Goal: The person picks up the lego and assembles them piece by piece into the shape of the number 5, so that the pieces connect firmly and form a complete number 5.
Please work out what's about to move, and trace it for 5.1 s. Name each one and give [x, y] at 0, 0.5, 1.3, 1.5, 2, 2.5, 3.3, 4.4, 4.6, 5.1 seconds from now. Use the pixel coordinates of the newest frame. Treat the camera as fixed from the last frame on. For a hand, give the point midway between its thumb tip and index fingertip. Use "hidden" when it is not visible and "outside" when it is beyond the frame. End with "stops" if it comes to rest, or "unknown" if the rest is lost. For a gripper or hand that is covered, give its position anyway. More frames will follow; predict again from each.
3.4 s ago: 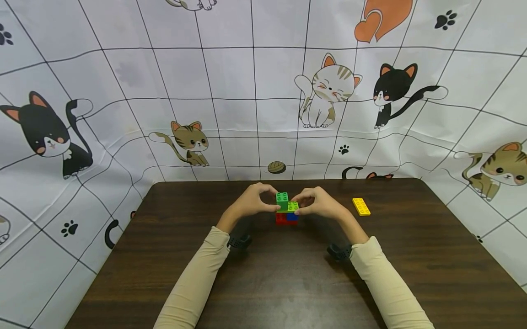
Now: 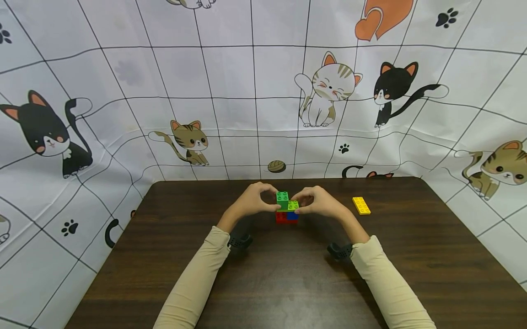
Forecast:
yellow lego plate: [361, 206] [361, 206] [361, 206] [361, 206] [361, 206] [361, 205] [358, 207] [353, 205] [348, 200] [331, 190]
right hand: [290, 207] [290, 207] [311, 191] [324, 188] [348, 194] [355, 200] [352, 205] [344, 203] [340, 199] [323, 191]

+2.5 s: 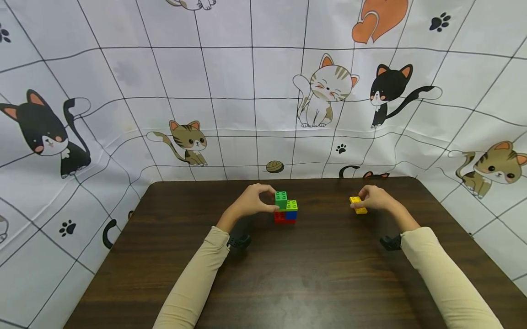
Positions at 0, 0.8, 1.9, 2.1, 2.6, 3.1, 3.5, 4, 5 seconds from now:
yellow lego plate: [358, 205] [355, 206] [350, 204] [345, 200] [329, 189] [316, 187] [305, 188] [296, 190] [290, 192]
right hand: [352, 200] [349, 204] [342, 203] [337, 198] [321, 190] [307, 188] [296, 189] [287, 191] [281, 194]

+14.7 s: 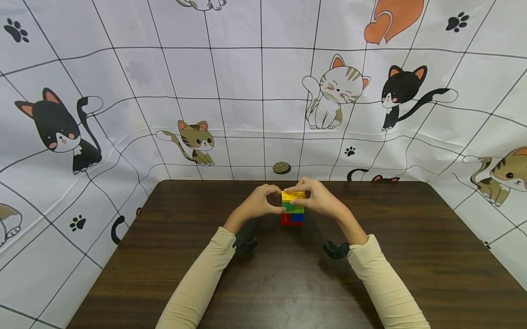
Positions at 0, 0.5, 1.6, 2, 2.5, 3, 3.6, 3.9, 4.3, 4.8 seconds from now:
yellow lego plate: [293, 196] [294, 196] [294, 196] [293, 196] [294, 196] [294, 195] [294, 195] [294, 195] [294, 190] [292, 183]
left hand: [281, 204] [281, 204] [281, 205] [281, 205] [281, 205] [281, 205] [282, 204] [282, 203] [281, 198] [280, 192]
right hand: [285, 197] [285, 197] [293, 199] [299, 205] [300, 213] [300, 213] [300, 213] [300, 212] [299, 210] [299, 206]

